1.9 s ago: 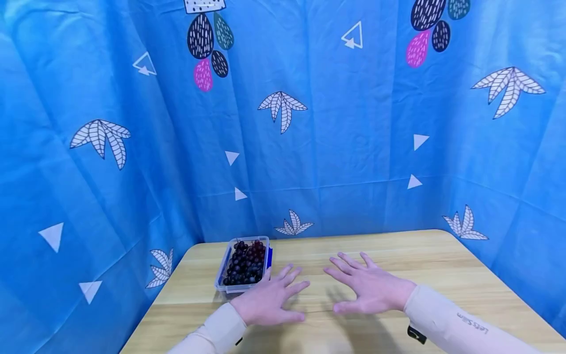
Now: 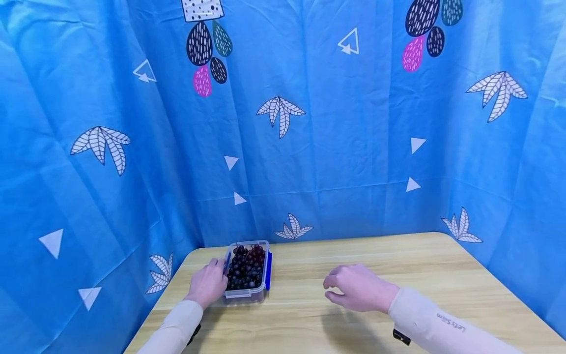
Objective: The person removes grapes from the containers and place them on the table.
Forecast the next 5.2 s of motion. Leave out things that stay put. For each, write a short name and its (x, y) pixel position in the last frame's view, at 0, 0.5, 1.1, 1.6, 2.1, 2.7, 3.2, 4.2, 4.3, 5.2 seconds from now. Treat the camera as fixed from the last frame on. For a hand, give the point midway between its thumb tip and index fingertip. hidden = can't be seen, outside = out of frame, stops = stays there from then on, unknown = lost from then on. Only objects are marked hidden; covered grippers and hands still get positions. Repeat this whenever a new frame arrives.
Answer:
clear plastic container with blue clips: (246, 272) (246, 272) (246, 272) (246, 271) (247, 272) (246, 272) (254, 275) (275, 281) (276, 281) (286, 286)
bunch of black grapes: (245, 276) (245, 276) (245, 276) (245, 276) (245, 276) (245, 277) (253, 279) (275, 287) (275, 287) (287, 292)
bunch of red grapes: (256, 257) (256, 257) (256, 257) (256, 257) (256, 257) (256, 256) (263, 259) (284, 264) (284, 264) (291, 268)
left hand: (220, 269) (219, 271) (220, 270) (220, 271) (219, 270) (221, 270) (227, 272) (248, 278) (249, 278) (259, 282)
right hand: (322, 295) (305, 296) (278, 280) (263, 269) (261, 273) (260, 260) (267, 264) (288, 271) (289, 271) (300, 274)

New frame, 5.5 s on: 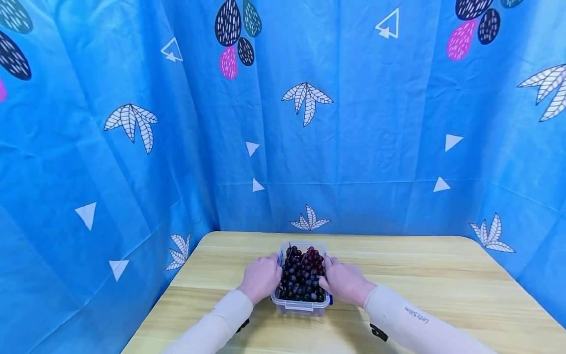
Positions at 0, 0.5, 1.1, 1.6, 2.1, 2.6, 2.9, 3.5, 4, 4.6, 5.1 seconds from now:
left hand: (274, 268) (278, 258) stops
right hand: (319, 269) (318, 269) (319, 273) (308, 278) (300, 289) (302, 298) (307, 295) (310, 296) (308, 293) (308, 288) (308, 282)

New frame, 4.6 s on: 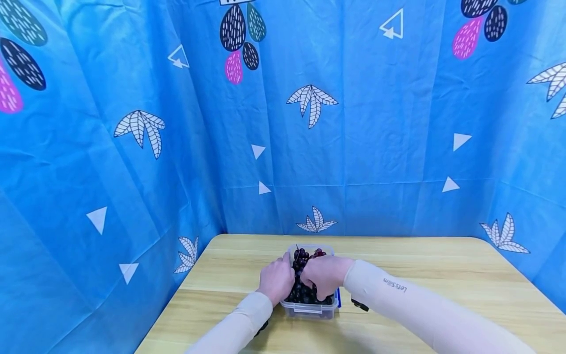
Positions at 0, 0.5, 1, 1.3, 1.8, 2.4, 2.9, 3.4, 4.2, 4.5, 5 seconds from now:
bunch of black grapes: (311, 290) (314, 289) (318, 284) (322, 283) (327, 285) (333, 291) (332, 292) (333, 293) (332, 291) (333, 286) (342, 278)
right hand: (317, 291) (317, 284) (325, 275) (332, 272) (339, 279) (321, 288) (317, 294) (315, 301) (311, 295) (310, 288) (318, 271)

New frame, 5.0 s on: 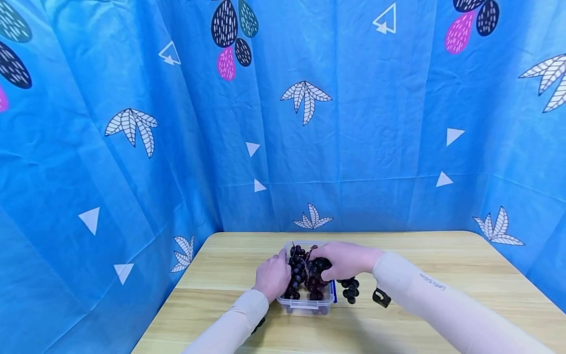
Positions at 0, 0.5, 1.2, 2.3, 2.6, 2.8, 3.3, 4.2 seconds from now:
bunch of black grapes: (336, 274) (349, 271) (355, 275) (354, 275) (354, 275) (353, 275) (352, 274) (352, 282)
right hand: (312, 268) (325, 258) (339, 256) (341, 258) (341, 259) (343, 260) (347, 268) (346, 273)

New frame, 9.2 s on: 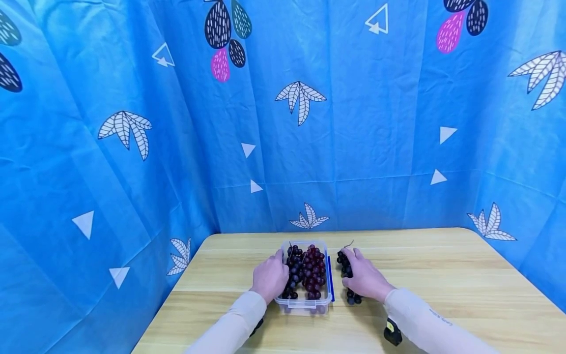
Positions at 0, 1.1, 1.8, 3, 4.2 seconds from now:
right hand: (340, 266) (339, 267) (339, 269) (325, 257) (309, 254)

